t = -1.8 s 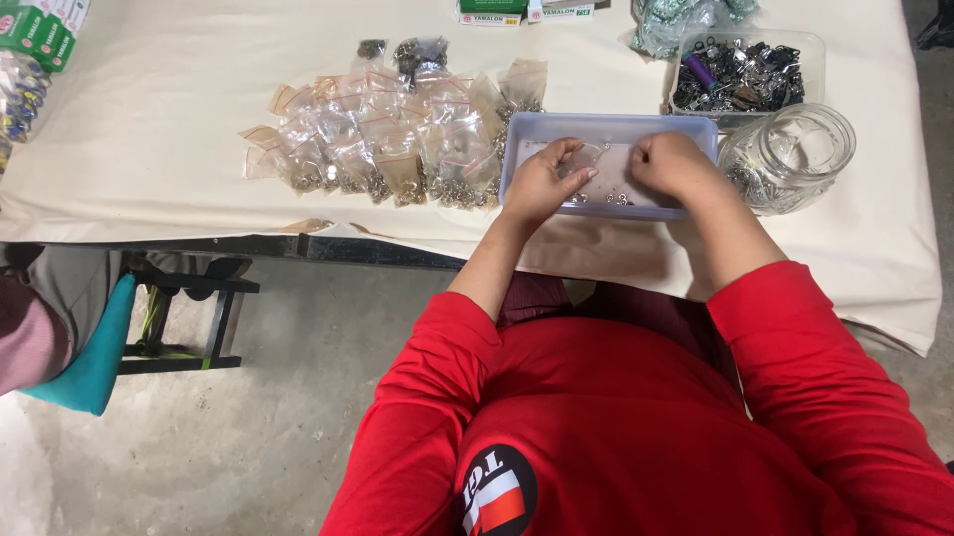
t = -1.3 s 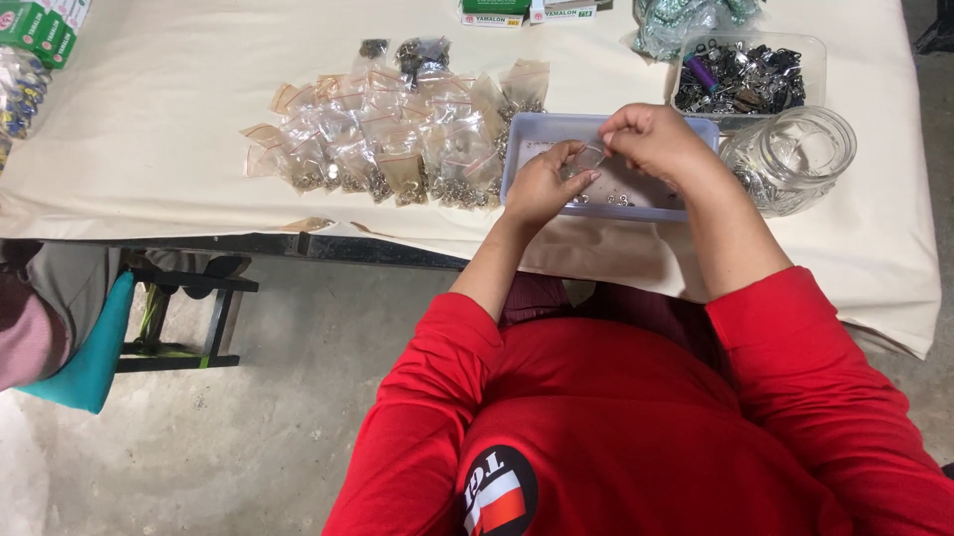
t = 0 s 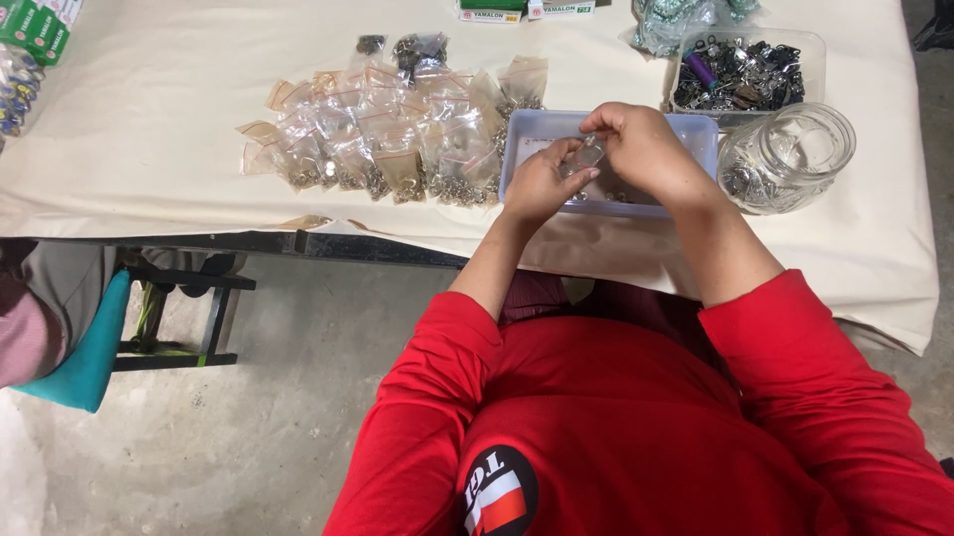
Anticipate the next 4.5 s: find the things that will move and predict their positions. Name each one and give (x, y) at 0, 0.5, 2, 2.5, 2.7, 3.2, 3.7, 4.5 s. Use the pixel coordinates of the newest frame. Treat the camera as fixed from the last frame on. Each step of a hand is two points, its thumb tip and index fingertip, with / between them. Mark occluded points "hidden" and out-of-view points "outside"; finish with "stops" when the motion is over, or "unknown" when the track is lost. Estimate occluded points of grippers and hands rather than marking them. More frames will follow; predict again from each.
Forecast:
left hand: (596, 171)/(580, 146) (588, 158)/(573, 132) (592, 171)/(580, 142) (594, 171)/(579, 142) (596, 170)/(579, 141) (595, 170)/(578, 142) (569, 136)/(568, 108) (586, 138)/(602, 129)
right hand: (615, 138)/(582, 132) (634, 179)/(633, 173) (616, 143)/(616, 133) (614, 141)/(585, 136) (600, 137)/(588, 134) (610, 135)/(583, 135) (609, 174)/(608, 136) (598, 182)/(607, 171)

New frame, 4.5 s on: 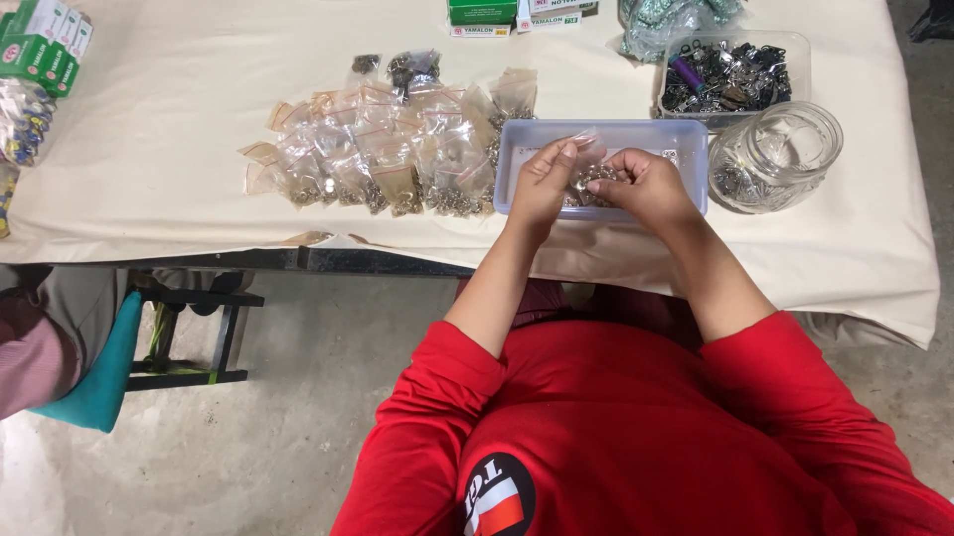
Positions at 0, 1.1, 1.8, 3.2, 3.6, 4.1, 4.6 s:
small clear zip bag of metal parts: (589, 170) (484, 129) (476, 122) stops
small clear zip bag of metal parts: hidden hidden hidden (351, 122) (344, 111) (525, 196) (571, 282)
left hand: (574, 144)/(590, 135) (485, 116)/(494, 108) (480, 149)/(469, 112) (371, 137)/(370, 129) (357, 100)/(349, 105) (534, 182)/(517, 186) (584, 270)/(567, 272)
right hand: (591, 187)/(599, 175) (697, 238)/(697, 208) (680, 251)/(674, 225) (672, 273)/(661, 259) (663, 279)/(649, 265) (607, 257)/(606, 206) (586, 280)/(591, 268)

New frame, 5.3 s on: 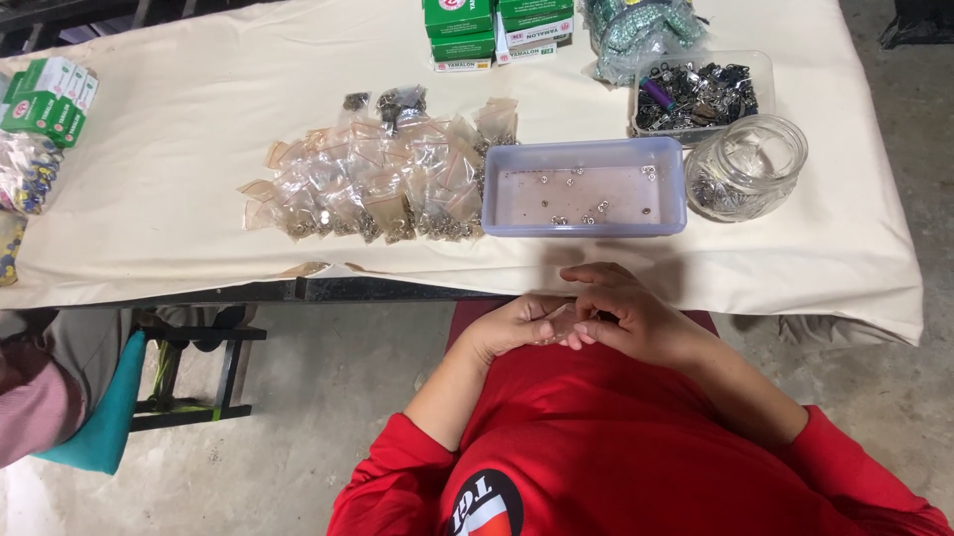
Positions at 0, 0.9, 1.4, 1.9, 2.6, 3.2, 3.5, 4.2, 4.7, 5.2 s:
small clear zip bag of metal parts: (563, 317) (538, 294) (529, 256) (529, 256) (527, 258) (528, 258) (524, 215) (550, 182) (559, 187) (560, 185)
handful of small silver metal fasteners: hidden hidden hidden hidden (609, 214) (608, 214) (612, 199) (614, 179) (603, 167) (588, 164)
left hand: (559, 333)/(574, 332) (551, 295)/(564, 279) (532, 252)/(544, 235) (530, 254)/(540, 233) (526, 253)/(539, 234) (527, 252)/(540, 234) (522, 209)/(537, 190) (565, 188)/(552, 162) (571, 194)/(559, 171) (570, 196)/(559, 173)
right hand: (579, 327)/(584, 326) (602, 261)/(585, 252) (629, 191)/(633, 188) (591, 191)/(581, 183) (602, 215)/(603, 220) (612, 223)/(609, 226) (605, 218)/(604, 211) (609, 160)/(596, 157) (600, 167)/(584, 155) (589, 167)/(571, 158)

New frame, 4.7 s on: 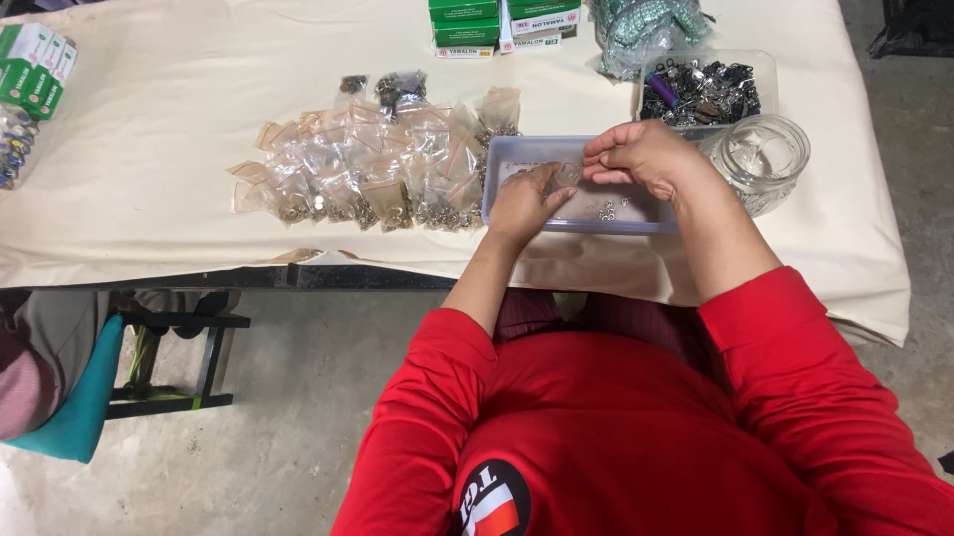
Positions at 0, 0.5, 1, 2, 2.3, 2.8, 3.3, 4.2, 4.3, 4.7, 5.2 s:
right hand: (602, 163)/(587, 151) (592, 163)/(574, 153) (595, 158)/(579, 144) (601, 156)/(584, 134) (588, 155)/(569, 144) (598, 144)/(589, 132) (588, 164)/(571, 163) (604, 210)/(605, 208) (604, 209)/(606, 209) (591, 163)/(591, 164) (590, 180)/(574, 178)

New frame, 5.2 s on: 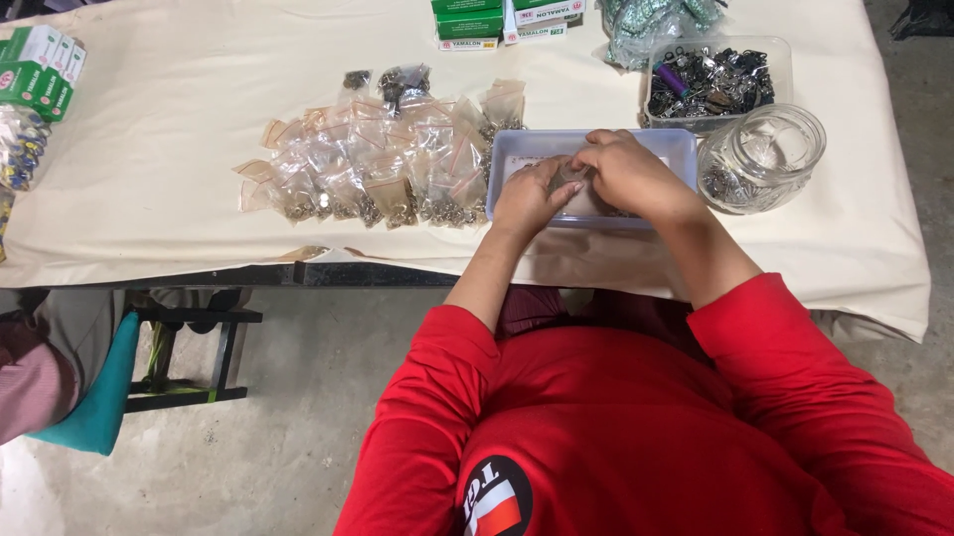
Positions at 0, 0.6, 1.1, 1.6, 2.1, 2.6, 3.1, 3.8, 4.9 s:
small clear zip bag of metal parts: (569, 179) (571, 173) (498, 170) (469, 196) (472, 177) (463, 191) (463, 189) stops
left hand: (580, 185)/(568, 161) (579, 171)/(586, 149) (510, 179)/(508, 158) (483, 219)/(482, 190) (479, 193)/(475, 168) (475, 217)/(468, 210) (454, 205)/(451, 187) (387, 162)/(388, 147) (386, 138)/(383, 141)
right hand: (599, 174)/(583, 172) (576, 149)/(573, 140) (596, 173)/(599, 135) (631, 201)/(621, 184) (632, 206)/(622, 187) (637, 210)/(626, 192) (632, 214)/(621, 198) (635, 215)/(623, 201) (635, 238)/(624, 226)

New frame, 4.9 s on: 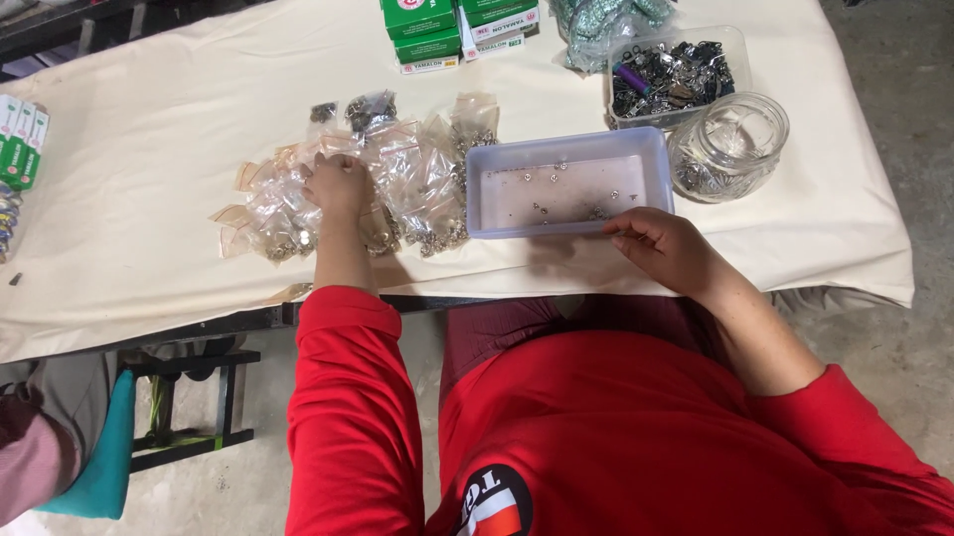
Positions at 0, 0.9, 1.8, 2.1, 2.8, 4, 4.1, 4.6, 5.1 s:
small clear zip bag of metal parts: (331, 161) (537, 234) (553, 283) (558, 298) (550, 337) (516, 261) stops
left hand: (359, 167)/(356, 170) (511, 221)/(510, 219) (557, 271)/(560, 263) (562, 288)/(562, 304) (577, 335)/(590, 317) (514, 250)/(536, 235) stops
right hand: (617, 240)/(605, 229) (564, 250)/(559, 236) (568, 269)/(561, 258) (573, 293)/(563, 287) (579, 325)/(576, 338) (569, 198)/(564, 202) (569, 187)/(564, 195) (563, 167)/(555, 168) (538, 180)/(519, 186)

